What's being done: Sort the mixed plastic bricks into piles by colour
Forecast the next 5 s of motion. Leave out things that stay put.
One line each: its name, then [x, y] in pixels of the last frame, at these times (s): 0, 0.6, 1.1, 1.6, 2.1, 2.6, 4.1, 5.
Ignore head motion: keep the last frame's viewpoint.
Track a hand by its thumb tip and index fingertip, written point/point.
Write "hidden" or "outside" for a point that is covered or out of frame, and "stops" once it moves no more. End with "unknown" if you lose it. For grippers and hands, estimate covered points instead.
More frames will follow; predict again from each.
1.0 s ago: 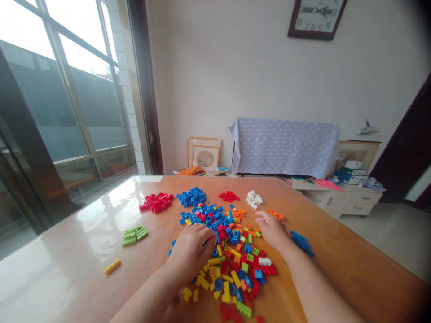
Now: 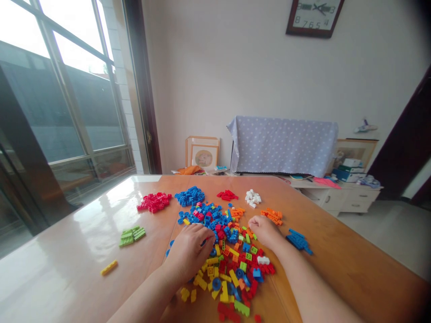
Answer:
left hand: [214, 237]/[215, 243] [215, 238]/[216, 243] [213, 237]/[215, 242] [209, 242]/[209, 237] [207, 245]/[211, 240] [211, 244]/[215, 238] [179, 211]/[177, 212] [195, 206]/[188, 203]
right hand: [252, 226]/[251, 229] [254, 221]/[255, 228] [255, 223]/[255, 229] [239, 233]/[239, 235] [238, 235]/[234, 237] [232, 236]/[228, 234] [242, 221]/[238, 226] [242, 219]/[239, 229]

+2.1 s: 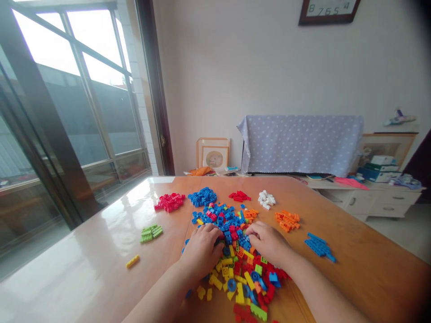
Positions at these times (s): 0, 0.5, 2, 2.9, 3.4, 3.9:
left hand: [222, 245]/[225, 240] [225, 243]/[229, 238] [193, 211]/[191, 211] [207, 206]/[201, 203] [208, 207]/[202, 202] unknown
right hand: [252, 236]/[248, 238] [246, 237]/[242, 235] [256, 222]/[252, 227] stops

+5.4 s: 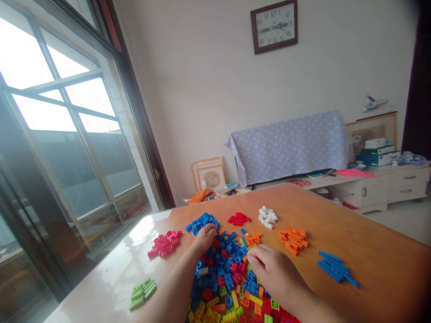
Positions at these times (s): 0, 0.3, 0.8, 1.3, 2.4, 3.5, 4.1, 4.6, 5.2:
heap of mixed-colour bricks: [228, 283] [227, 283] [237, 291] [244, 308] [250, 293] [254, 299] [251, 319] [245, 316] [238, 312]
left hand: [216, 230]/[219, 231] [219, 229]/[223, 231] [233, 240]/[236, 241] [239, 259]/[242, 262] [244, 224]/[248, 232] [275, 247]/[273, 251] [279, 286]/[277, 274] unknown
right hand: [253, 256]/[253, 269] [253, 254]/[253, 266] [259, 248]/[258, 260] [264, 241]/[264, 252] [269, 232]/[265, 236] [275, 229]/[271, 234] [265, 246]/[263, 249] [264, 249]/[262, 250] [260, 255]/[260, 256]

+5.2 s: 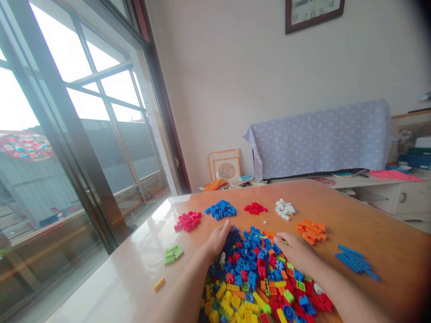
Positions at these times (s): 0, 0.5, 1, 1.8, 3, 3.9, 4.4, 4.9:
heap of mixed-colour bricks: [255, 278] [255, 276] [262, 273] [261, 279] [261, 289] stops
left hand: [231, 221]/[238, 230] [235, 213]/[241, 221] [251, 204]/[255, 215] [261, 212]/[267, 224] [201, 237]/[216, 235] [224, 241]/[226, 242] [231, 246]/[231, 246] [235, 250]/[237, 250]
right hand: [276, 238]/[275, 240] [278, 238]/[276, 235] [281, 235]/[277, 232] [287, 239]/[279, 230] [283, 229]/[279, 223] [308, 213]/[303, 209] [312, 256]/[322, 268] [319, 291]/[328, 297]

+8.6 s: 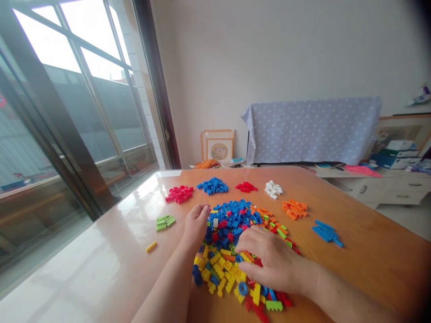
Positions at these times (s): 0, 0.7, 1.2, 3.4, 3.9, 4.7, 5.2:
heap of mixed-colour bricks: [239, 253] [239, 252] [243, 243] [244, 249] [241, 247] [243, 252] [243, 252]
left hand: [210, 206]/[211, 208] [204, 208]/[206, 209] [204, 208]/[206, 209] [223, 214]/[222, 218] [212, 209]/[215, 211] [230, 226]/[230, 233] [235, 237]/[242, 240]
right hand: [245, 263]/[239, 256] [248, 237]/[246, 242] outside/[214, 277] [262, 222]/[256, 220] [261, 224]/[255, 226] [254, 247]/[262, 244] [259, 247]/[256, 244]

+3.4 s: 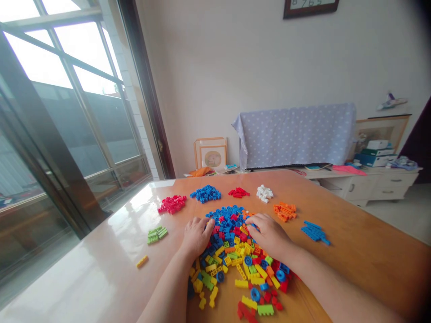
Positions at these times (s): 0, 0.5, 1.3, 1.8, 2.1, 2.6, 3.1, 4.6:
small bunch of yellow bricks: hidden hidden [241, 251] [239, 249] [240, 248] [238, 247] [236, 240] hidden
left hand: [214, 221]/[214, 226] [204, 217]/[207, 219] [220, 234]/[221, 241] [226, 244]/[232, 247] [227, 248]/[236, 248] [233, 254]/[240, 245] [237, 249]/[241, 234] [211, 226]/[212, 222]
right hand: [252, 227]/[246, 226] [251, 230]/[246, 232] [245, 253]/[253, 250] [250, 253]/[247, 250] [250, 250]/[246, 246] [248, 251]/[247, 249] [238, 239]/[242, 235] [240, 242]/[234, 235]

